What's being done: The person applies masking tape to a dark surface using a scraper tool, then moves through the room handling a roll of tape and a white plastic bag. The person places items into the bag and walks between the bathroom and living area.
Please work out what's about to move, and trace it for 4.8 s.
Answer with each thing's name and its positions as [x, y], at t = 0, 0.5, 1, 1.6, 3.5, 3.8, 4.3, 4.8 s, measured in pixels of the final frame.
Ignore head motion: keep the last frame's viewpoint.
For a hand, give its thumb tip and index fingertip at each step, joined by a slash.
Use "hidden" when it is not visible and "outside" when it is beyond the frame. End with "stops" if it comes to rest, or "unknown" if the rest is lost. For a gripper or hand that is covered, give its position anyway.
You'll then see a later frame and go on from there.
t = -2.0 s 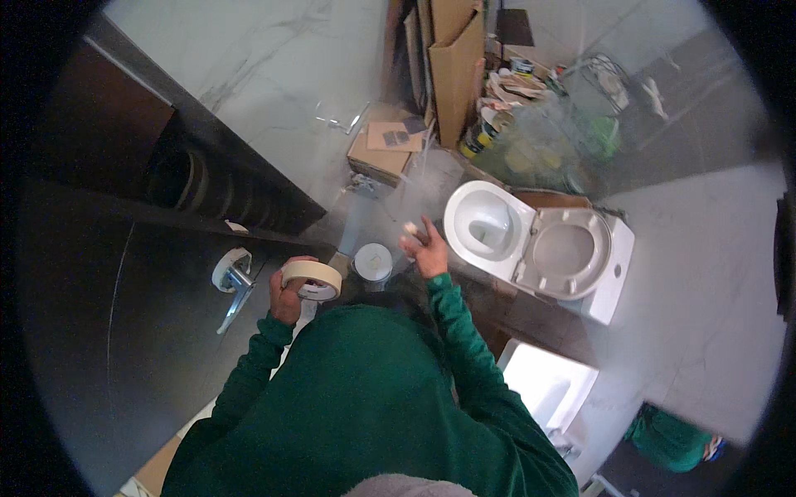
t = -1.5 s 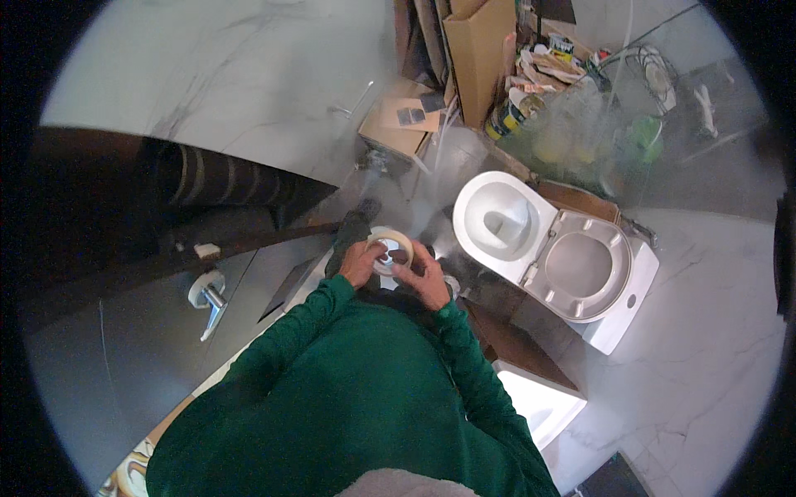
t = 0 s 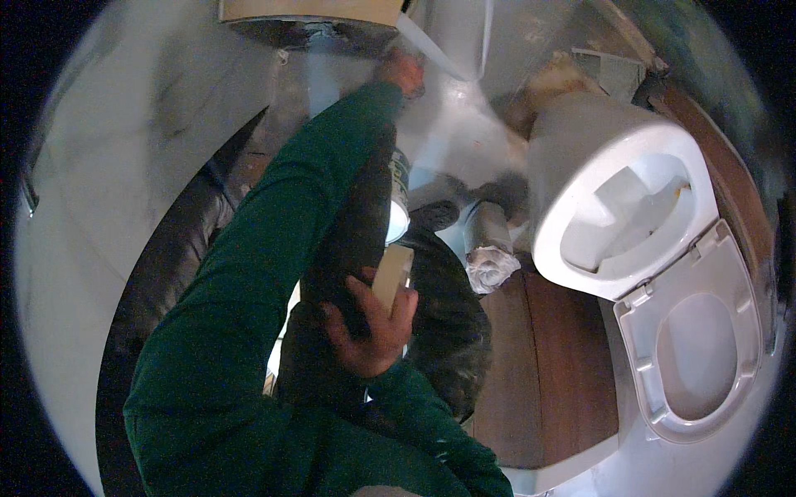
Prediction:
roll of masking tape: [392, 278] [390, 259] [407, 283] [394, 414] [293, 452] [277, 441] [281, 421] [284, 407]
crumpled wad of used tape: hidden hidden [315, 161] outside [292, 453] [279, 443] [284, 429] [300, 426]
left hand: [411, 74]/[399, 66] [344, 32]/[335, 16] [303, 145]/[301, 126] outside [298, 460]/[299, 453] [278, 448]/[286, 443] [281, 431]/[284, 430] [297, 426]/[302, 425]
right hand: [334, 309]/[353, 279] [328, 297]/[346, 265] [355, 291]/[368, 268] [403, 417]/[403, 404] [295, 454]/[295, 450] [277, 443]/[278, 438] [285, 430]/[286, 424] [293, 409]/[292, 408]

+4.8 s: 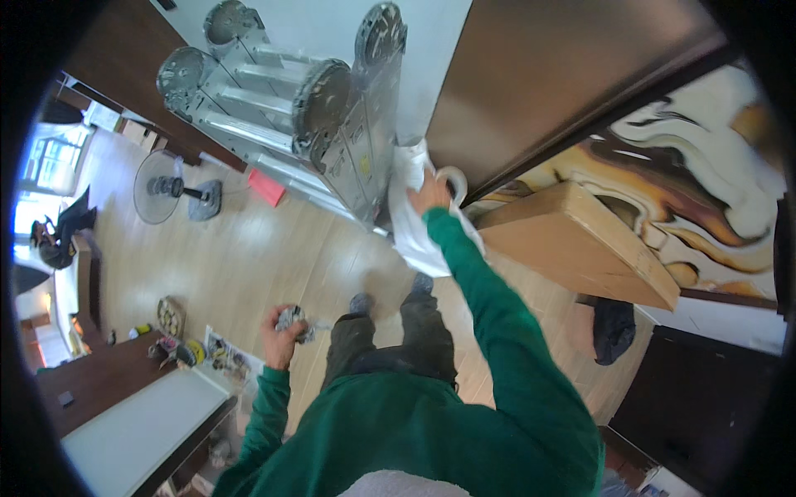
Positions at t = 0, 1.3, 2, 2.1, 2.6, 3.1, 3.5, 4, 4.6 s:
roll of masking tape: [450, 186] [498, 331] [484, 340] [485, 340] [488, 343] [484, 346] [483, 348] hidden hidden
crumpled wad of used tape: [294, 323] [466, 262] hidden hidden hidden hidden hidden hidden hidden
large white plastic sack: [425, 221] [434, 255] [432, 266] [429, 266] [424, 270] [425, 268] [420, 265] [454, 299] [366, 289]
left hand: [303, 326]/[296, 311] [463, 272]/[471, 246] [424, 261]/[416, 257] [416, 243]/[407, 238] [408, 234]/[395, 219] [397, 220]/[383, 191] [375, 216]/[372, 215] [404, 296]/[398, 292] [295, 294]/[294, 294]
right hand: [407, 192]/[424, 169] [482, 334]/[488, 340] [466, 343]/[471, 346] [467, 344]/[473, 347] [468, 347]/[474, 349] [465, 348]/[469, 350] [464, 353]/[469, 355] [523, 344]/[523, 350] [465, 319]/[470, 321]

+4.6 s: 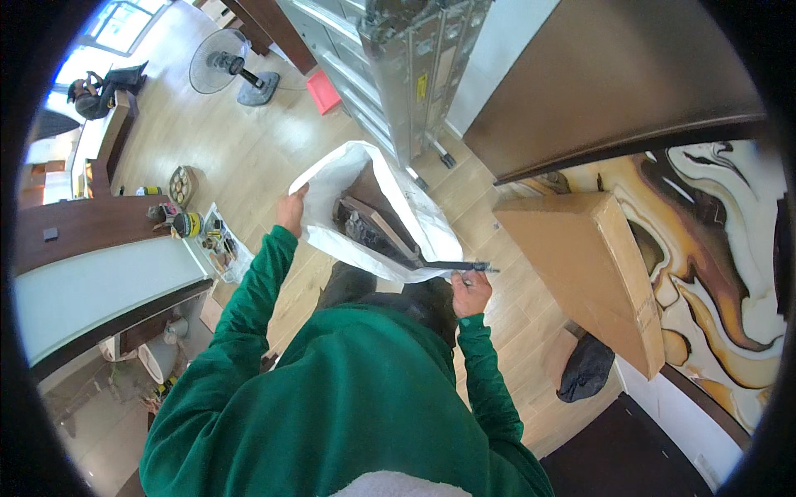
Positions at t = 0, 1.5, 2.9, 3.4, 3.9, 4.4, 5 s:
roll of masking tape: hidden [335, 167] [404, 185] [380, 218] hidden hidden hidden
large white plastic sack: [376, 217] [293, 143] [317, 140] [314, 143] [276, 140] [330, 133] [344, 145]
left hand: [307, 185]/[305, 187] [263, 119]/[266, 128] [277, 110]/[276, 117] [276, 118]/[272, 124] [281, 74]/[289, 70] [347, 77]/[344, 75] [316, 120]/[312, 119]
right hand: [457, 274]/[461, 279] [306, 174]/[322, 167] [362, 163]/[387, 172] [351, 184]/[360, 201] [255, 215]/[250, 223] [297, 163]/[290, 167] [337, 167]/[324, 177]

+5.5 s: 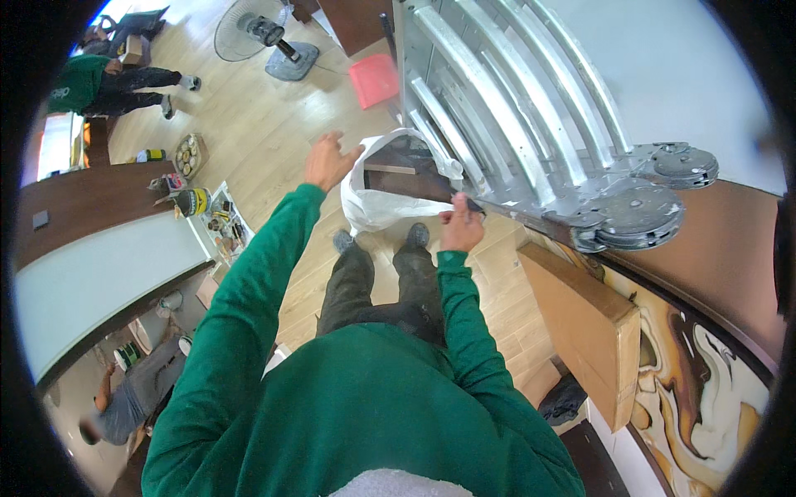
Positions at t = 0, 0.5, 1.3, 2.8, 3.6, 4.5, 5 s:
roll of masking tape: hidden hidden hidden hidden hidden [476, 181] [455, 271]
large white plastic sack: [396, 184] [396, 184] [383, 209] [393, 185] [402, 174] [398, 168] [408, 158]
long black strip: [454, 196] [407, 207] [115, 274] [181, 286] [247, 393] [252, 421] [253, 434]
left hand: [357, 150]/[339, 141] [312, 247]/[300, 237] [72, 252]/[88, 241] [138, 286]/[150, 284] [231, 413]/[235, 411] [249, 436]/[258, 435] [252, 438]/[257, 433]
right hand: [457, 196]/[457, 197] [453, 155]/[454, 142] [410, 174]/[409, 163] [441, 205]/[438, 207] [409, 124]/[416, 126] [447, 172]/[453, 171] [427, 270]/[433, 269]

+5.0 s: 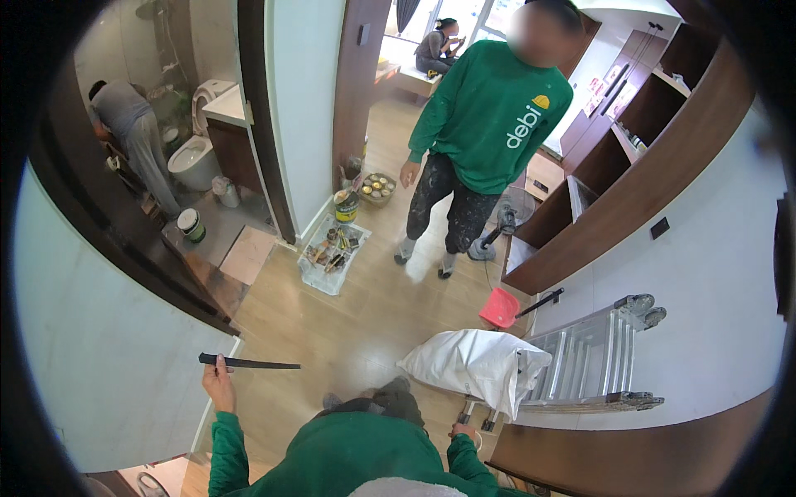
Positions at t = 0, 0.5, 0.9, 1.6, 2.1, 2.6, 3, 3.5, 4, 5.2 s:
long black strip: [250, 363] [248, 374] [263, 338] [284, 254] [287, 208] [310, 193] [340, 172] [355, 171] [358, 177] [426, 66]
left hand: [219, 357]/[225, 361] [217, 369]/[221, 372] [230, 331]/[234, 336] [253, 247]/[253, 247] [274, 197]/[273, 198] [294, 182]/[290, 187] [324, 161]/[319, 173] [341, 163]/[336, 171] [337, 170]/[335, 176] [411, 80]/[405, 77]
right hand: [454, 425]/[455, 428] [439, 391]/[441, 396] [437, 374]/[441, 379] [454, 333]/[457, 330] [440, 301]/[439, 307] [436, 312]/[436, 313] [445, 273]/[443, 277] [455, 234]/[453, 239] [454, 236]/[449, 244] [441, 239]/[439, 243]

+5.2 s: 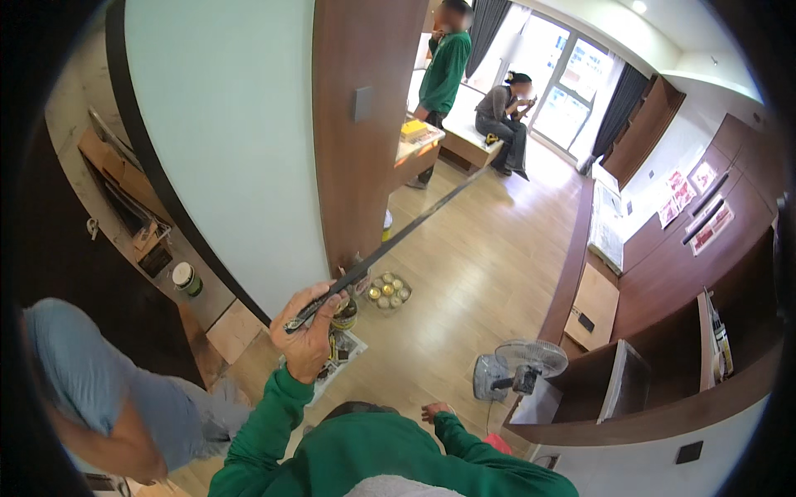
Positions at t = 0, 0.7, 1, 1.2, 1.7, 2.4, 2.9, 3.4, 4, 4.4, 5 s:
long black strip: [386, 248] [307, 359] [281, 375] [253, 400] [220, 481] [155, 443] [111, 308] [109, 240] [117, 180] [114, 166] [115, 148]
left hand: [335, 298]/[325, 288] [285, 343]/[281, 342] [269, 371]/[265, 376] [244, 399]/[240, 399] [201, 493]/[209, 496] [137, 451]/[140, 451] [99, 317]/[99, 316] [99, 244]/[98, 248] [109, 179]/[108, 184] [105, 165]/[104, 170] [108, 146]/[106, 151]
right hand: [424, 406]/[421, 408] [431, 398]/[429, 400] [430, 390]/[428, 392] [424, 382]/[423, 389] [373, 358]/[373, 360] [349, 450]/[351, 449] [292, 384]/[300, 386] [276, 347]/[281, 349] [232, 302]/[236, 306] [228, 271]/[230, 276] [198, 263]/[203, 267]

